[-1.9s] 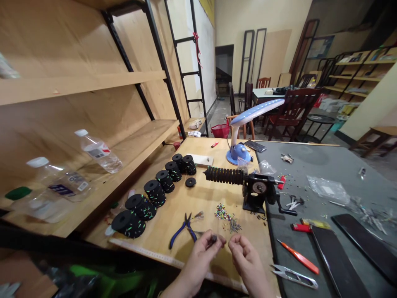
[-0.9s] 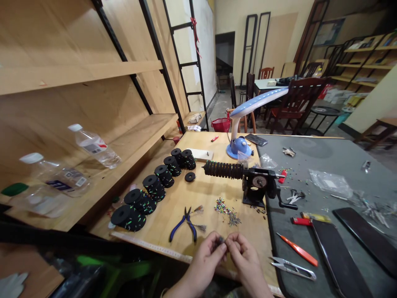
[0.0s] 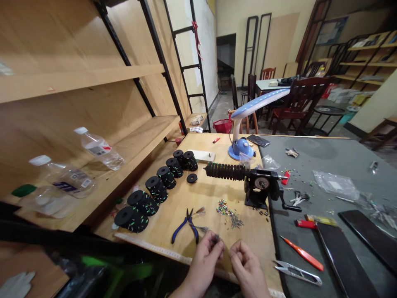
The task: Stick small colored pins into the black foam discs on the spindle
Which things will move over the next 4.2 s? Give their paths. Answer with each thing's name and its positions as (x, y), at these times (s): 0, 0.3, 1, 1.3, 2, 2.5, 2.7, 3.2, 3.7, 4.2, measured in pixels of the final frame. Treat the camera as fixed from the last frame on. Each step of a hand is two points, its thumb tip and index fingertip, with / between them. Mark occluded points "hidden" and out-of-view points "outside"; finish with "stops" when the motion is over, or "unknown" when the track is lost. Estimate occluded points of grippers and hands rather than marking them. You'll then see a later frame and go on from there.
small dark gray pin bundle: (216, 238) (217, 239) (223, 245) (221, 243) (217, 242) (215, 235) (212, 228) (210, 234) (212, 239) (211, 238)
left hand: (224, 240)/(220, 245) (225, 241)/(221, 247) (230, 248)/(225, 254) (229, 245)/(225, 253) (228, 244)/(226, 247) (223, 234)/(224, 236) (219, 229)/(221, 230) (220, 231)/(222, 234) (227, 238)/(226, 246) (218, 234)/(220, 238)
right hand: (227, 250)/(232, 259) (226, 248)/(232, 257) (228, 243)/(228, 248) (229, 241)/(228, 247) (230, 239)/(230, 245) (224, 248)/(228, 254) (228, 251)/(232, 258) (235, 246)/(237, 255) (232, 251)/(230, 247) (224, 244)/(229, 255)

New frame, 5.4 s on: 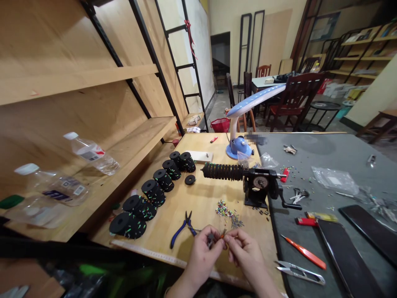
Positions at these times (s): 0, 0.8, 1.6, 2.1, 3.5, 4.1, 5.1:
small dark gray pin bundle: (211, 242) (213, 240) (209, 236) (209, 237) (216, 243) (215, 243) (195, 216)
left hand: (225, 238)/(220, 243) (228, 236)/(222, 238) (223, 233)/(220, 236) (224, 235)/(220, 239) (230, 244)/(228, 246) (230, 241)/(231, 241) (205, 217)/(206, 209)
right hand: (224, 234)/(224, 242) (229, 232)/(229, 241) (230, 238)/(230, 249) (228, 239)/(229, 251) (235, 235)/(234, 239) (232, 238)/(231, 242) (236, 241)/(236, 250)

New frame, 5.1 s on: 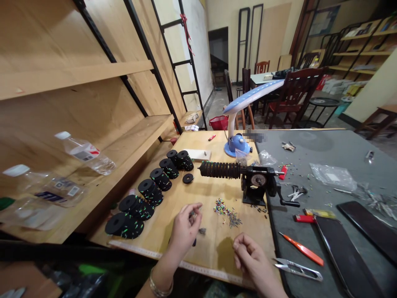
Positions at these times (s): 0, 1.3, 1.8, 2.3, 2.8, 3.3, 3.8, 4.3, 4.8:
small dark gray pin bundle: (192, 215) (215, 234) (220, 239) (218, 235) (217, 236) (218, 237) (220, 239) (223, 241) (222, 241)
left hand: (203, 216)/(203, 208) (225, 236)/(219, 242) (228, 242)/(224, 251) (227, 237)/(222, 245) (226, 237)/(221, 245) (227, 239)/(222, 247) (227, 241)/(224, 250) (230, 244)/(226, 252) (230, 244)/(225, 250)
right hand: (233, 239)/(234, 249) (232, 236)/(233, 246) (228, 238)/(228, 244) (229, 237)/(230, 247) (227, 244)/(229, 254) (227, 243)/(228, 253) (229, 240)/(227, 245) (228, 240)/(227, 244) (233, 235)/(233, 242)

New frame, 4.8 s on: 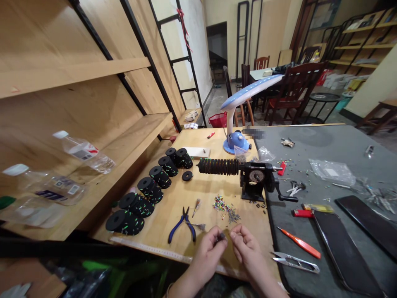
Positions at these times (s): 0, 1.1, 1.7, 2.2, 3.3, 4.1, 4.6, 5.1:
small dark gray pin bundle: (221, 236) (209, 216) (214, 231) (218, 237) (218, 236) (217, 236) (219, 238) (221, 239)
left hand: (228, 239)/(223, 244) (218, 218)/(219, 221) (220, 232)/(219, 238) (226, 240)/(219, 244) (226, 237)/(218, 245) (225, 236)/(217, 244) (225, 240)/(219, 247) (225, 241)/(223, 247)
right hand: (231, 230)/(232, 236) (232, 245)/(235, 250) (228, 238)/(230, 245) (230, 238)/(230, 245) (228, 250)/(225, 255) (227, 249)/(225, 254) (226, 242)/(224, 242) (228, 237)/(223, 239)

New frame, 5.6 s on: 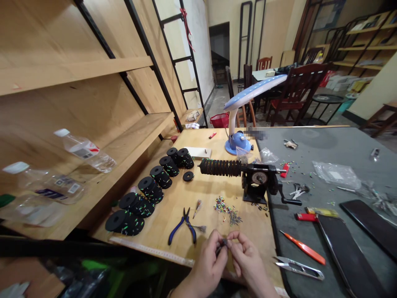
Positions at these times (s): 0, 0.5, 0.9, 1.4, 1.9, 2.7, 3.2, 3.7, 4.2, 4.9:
small dark gray pin bundle: (223, 242) (222, 238) (223, 239) (223, 238) (222, 236) (218, 226) (203, 216) (213, 234) (216, 230) (220, 240)
left hand: (228, 245)/(226, 252) (227, 238)/(224, 247) (225, 241)/(226, 250) (229, 240)/(226, 248) (230, 240)/(226, 246) (223, 226)/(226, 230) (211, 217)/(213, 219) (224, 234)/(224, 239) (231, 231)/(223, 239) (231, 238)/(228, 248)
right hand: (228, 238)/(227, 242) (228, 237)/(228, 241) (227, 235)/(229, 241) (231, 232)/(232, 237) (232, 233)/(232, 238) (225, 241)/(227, 250) (232, 245)/(234, 256) (236, 245)/(236, 254) (242, 236)/(237, 237) (232, 246)/(235, 256)

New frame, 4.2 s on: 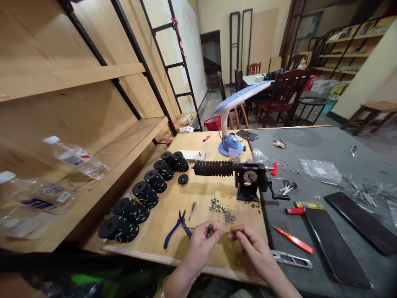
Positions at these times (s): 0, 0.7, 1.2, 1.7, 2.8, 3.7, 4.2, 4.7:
small dark gray pin bundle: (210, 228) (214, 238) hidden hidden hidden hidden hidden hidden
tiny black pin: hidden hidden hidden hidden (246, 209) (218, 232) (217, 232) (220, 237)
left hand: (225, 227)/(217, 237) (225, 234)/(222, 245) (254, 210)/(258, 212) (251, 207)/(252, 209) (246, 212)/(249, 213) (216, 226)/(220, 229) (215, 226)/(219, 228) unknown
right hand: (235, 231)/(231, 234) (226, 243)/(229, 252) (252, 229)/(250, 239) (254, 233)/(249, 241) (253, 238)/(250, 245) (224, 243)/(224, 252) (222, 242)/(222, 251) (222, 240)/(222, 247)

